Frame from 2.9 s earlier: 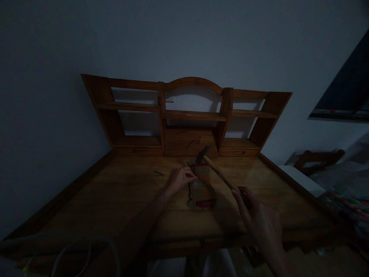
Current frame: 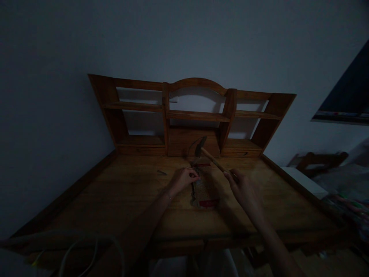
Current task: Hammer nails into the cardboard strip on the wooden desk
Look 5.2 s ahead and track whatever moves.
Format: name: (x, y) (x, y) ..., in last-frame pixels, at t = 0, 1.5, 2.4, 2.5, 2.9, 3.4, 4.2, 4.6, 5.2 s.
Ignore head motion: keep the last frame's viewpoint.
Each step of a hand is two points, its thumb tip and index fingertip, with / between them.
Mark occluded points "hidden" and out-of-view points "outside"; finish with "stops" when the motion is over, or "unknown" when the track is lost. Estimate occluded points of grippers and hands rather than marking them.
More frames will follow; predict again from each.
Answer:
wooden-handled hammer: (215, 162) (229, 177) (227, 181) stops
small metal nail: (163, 172) (163, 172) (163, 172) (163, 172) (168, 158) (195, 175) (200, 176) stops
left hand: (200, 179)/(197, 178) (199, 179)/(199, 165) (163, 171)/(161, 170) (163, 171)/(161, 170) (166, 160)/(166, 159) (193, 174)/(191, 174) (199, 175)/(200, 175) (199, 176)/(200, 177) (200, 177)/(201, 178)
right hand: (227, 173)/(228, 175) (241, 188)/(241, 191) (238, 194)/(240, 195) (238, 194)/(240, 195) (238, 194)/(240, 194) (237, 194)/(241, 197) stops

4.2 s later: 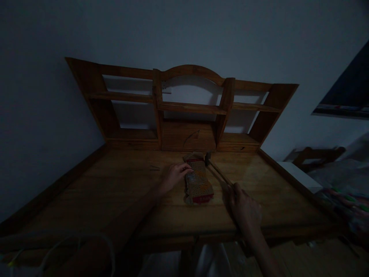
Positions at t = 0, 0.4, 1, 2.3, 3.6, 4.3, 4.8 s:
wooden-handled hammer: (220, 175) (221, 174) (220, 174) (226, 174) (217, 183) (223, 174) (217, 178)
left hand: (192, 170)/(193, 171) (193, 172)/(193, 173) (193, 172)/(195, 173) (194, 174)/(194, 174) (194, 176)/(195, 177) stops
right hand: (230, 191)/(235, 193) (230, 190)/(235, 193) (230, 190)/(235, 193) (237, 187)/(238, 189) (233, 204)/(234, 200) (239, 201)/(241, 195) (234, 204)/(236, 198)

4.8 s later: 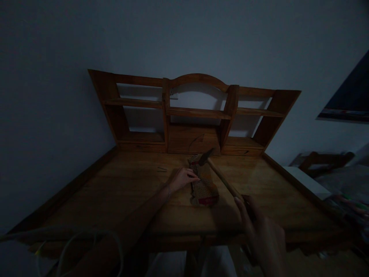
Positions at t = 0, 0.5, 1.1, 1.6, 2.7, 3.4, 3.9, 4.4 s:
wooden-handled hammer: (223, 180) (233, 181) (235, 183) (235, 183) (236, 183) (235, 183) (234, 184) (232, 181)
small metal nail: (163, 168) (163, 168) (162, 168) (161, 168) (195, 171) (200, 178) stops
left hand: (200, 180)/(200, 180) (192, 169)/(198, 167) (189, 163)/(191, 155) (162, 167)/(162, 167) (194, 172)/(193, 170) (199, 179)/(201, 180) stops
right hand: (240, 205)/(241, 199) (249, 203)/(251, 200) (249, 201)/(251, 201) (249, 200)/(250, 201) (249, 198)/(249, 201) (249, 198)/(250, 201) (249, 202)/(250, 202) (251, 205)/(253, 199)

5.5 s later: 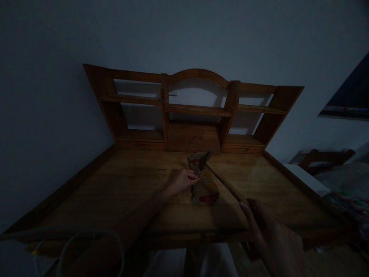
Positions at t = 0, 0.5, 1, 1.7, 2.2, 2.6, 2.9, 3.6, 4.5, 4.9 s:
wooden-handled hammer: (225, 183) (227, 182) (240, 183) (234, 179) (234, 179) (234, 179) (234, 179) (232, 181) (224, 189) (223, 189)
left hand: (200, 180)/(201, 182) (200, 181)/(200, 182) (197, 174)/(203, 172) (200, 179)/(199, 179) (199, 176)/(199, 178) (198, 173)/(199, 176) (200, 176)/(200, 177) (201, 178)/(202, 180) (200, 178)/(199, 180) (200, 178)/(199, 181)
right hand: (247, 212)/(247, 202) (249, 212)/(249, 202) (260, 207)/(260, 203) (249, 195)/(249, 197) (249, 196)/(250, 197) (248, 196)/(250, 197) (249, 196)/(250, 196) (255, 207)/(254, 200) (242, 213)/(244, 206) (243, 213)/(243, 209)

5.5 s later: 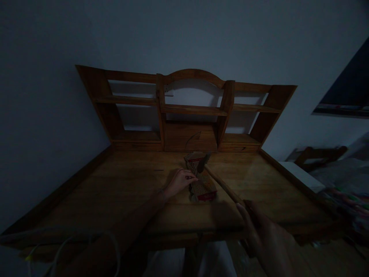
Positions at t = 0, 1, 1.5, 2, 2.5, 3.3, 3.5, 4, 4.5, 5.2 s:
wooden-handled hammer: (223, 185) (250, 202) (249, 203) (248, 200) (248, 200) (247, 199) (247, 200) (241, 188) (224, 190) (225, 187)
small metal nail: (159, 170) (159, 170) (159, 170) (159, 171) (169, 170) (198, 178) (199, 179) (198, 180) stops
left hand: (198, 180)/(197, 181) (190, 176)/(202, 171) (192, 177)/(203, 171) (162, 169)/(160, 167) (172, 164)/(172, 159) (198, 176)/(196, 177) (198, 179)/(197, 179) (199, 179)/(199, 181) stops
right hand: (244, 214)/(244, 204) (266, 232)/(261, 228) (265, 231)/(261, 227) (265, 228)/(261, 228) (266, 228)/(261, 230) (267, 228)/(260, 228) (265, 228)/(262, 227) (261, 220)/(261, 212) (245, 217)/(246, 208) (244, 216)/(246, 207)

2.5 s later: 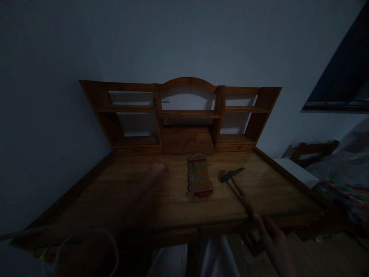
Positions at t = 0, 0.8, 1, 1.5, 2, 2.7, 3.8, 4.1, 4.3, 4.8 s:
wooden-handled hammer: (242, 195) (241, 194) (242, 194) (235, 184) (219, 186) (219, 183) hidden hidden (224, 173) (225, 173)
small metal nail: (167, 171) (194, 177) (195, 177) (195, 178) (195, 179) (195, 180) hidden hidden hidden hidden
left hand: (171, 165)/(170, 161) (195, 176)/(194, 176) (196, 178)/(195, 179) (197, 178)/(196, 180) (195, 179)/(196, 180) (196, 180)/(197, 181) (190, 178)/(198, 168) (190, 179)/(198, 170) (189, 180)/(198, 171) (189, 180)/(195, 168)
right hand: (258, 219)/(255, 222) (259, 218)/(254, 220) (258, 218)/(256, 219) (252, 211)/(254, 205) (238, 209)/(239, 201) (237, 208)/(239, 200) unknown

